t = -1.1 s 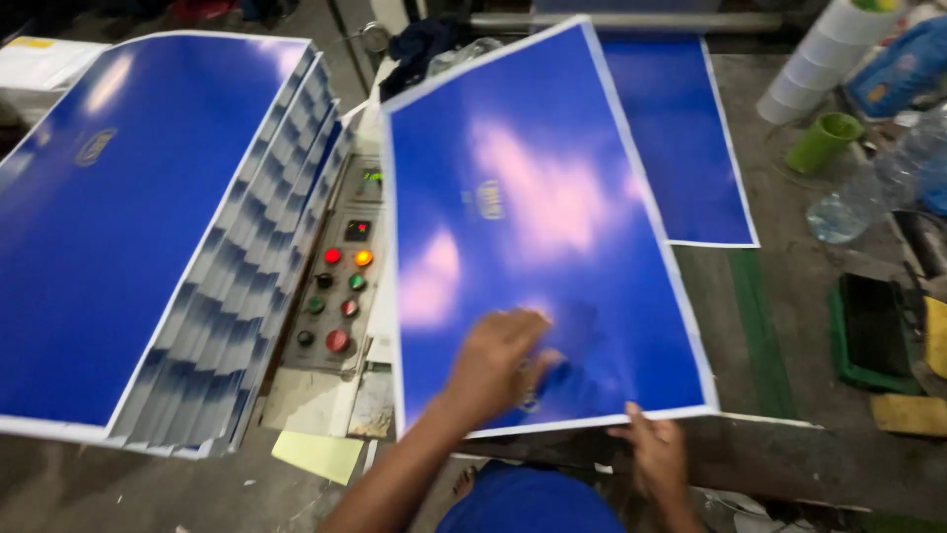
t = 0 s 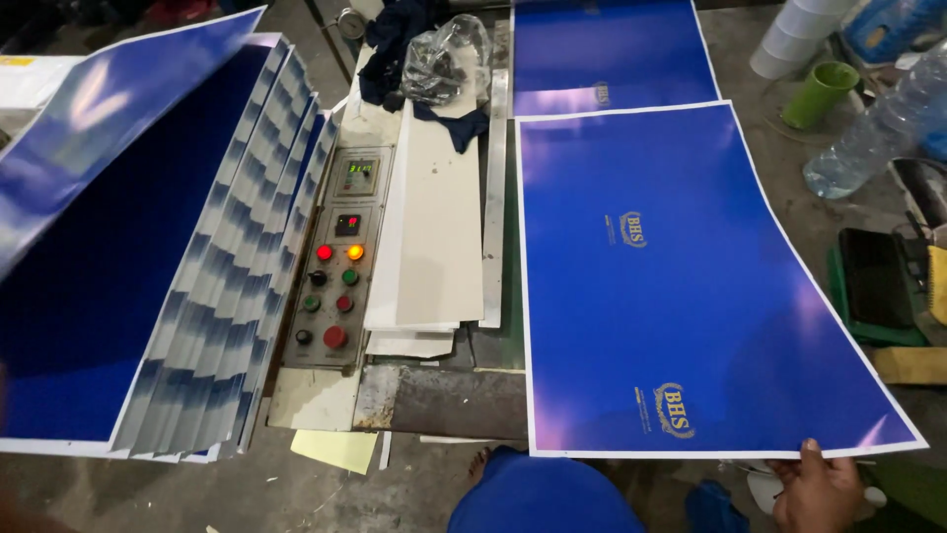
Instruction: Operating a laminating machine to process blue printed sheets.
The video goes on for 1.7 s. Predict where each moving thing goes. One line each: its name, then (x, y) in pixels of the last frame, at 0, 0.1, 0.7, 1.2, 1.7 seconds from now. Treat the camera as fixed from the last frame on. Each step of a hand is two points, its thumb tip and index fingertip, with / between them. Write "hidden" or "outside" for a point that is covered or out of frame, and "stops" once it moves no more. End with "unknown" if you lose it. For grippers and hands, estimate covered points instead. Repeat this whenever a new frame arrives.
blue printed sheet: (673, 281) (673, 277) (643, 207) (643, 160) (643, 160)
blue printed sheet: hidden hidden (237, 250) (441, 255) (574, 283)
right hand: (810, 438)/(810, 424) (806, 437)/(805, 424) (737, 333)/(734, 330) (578, 403)/(580, 361) (689, 398)/(688, 393)

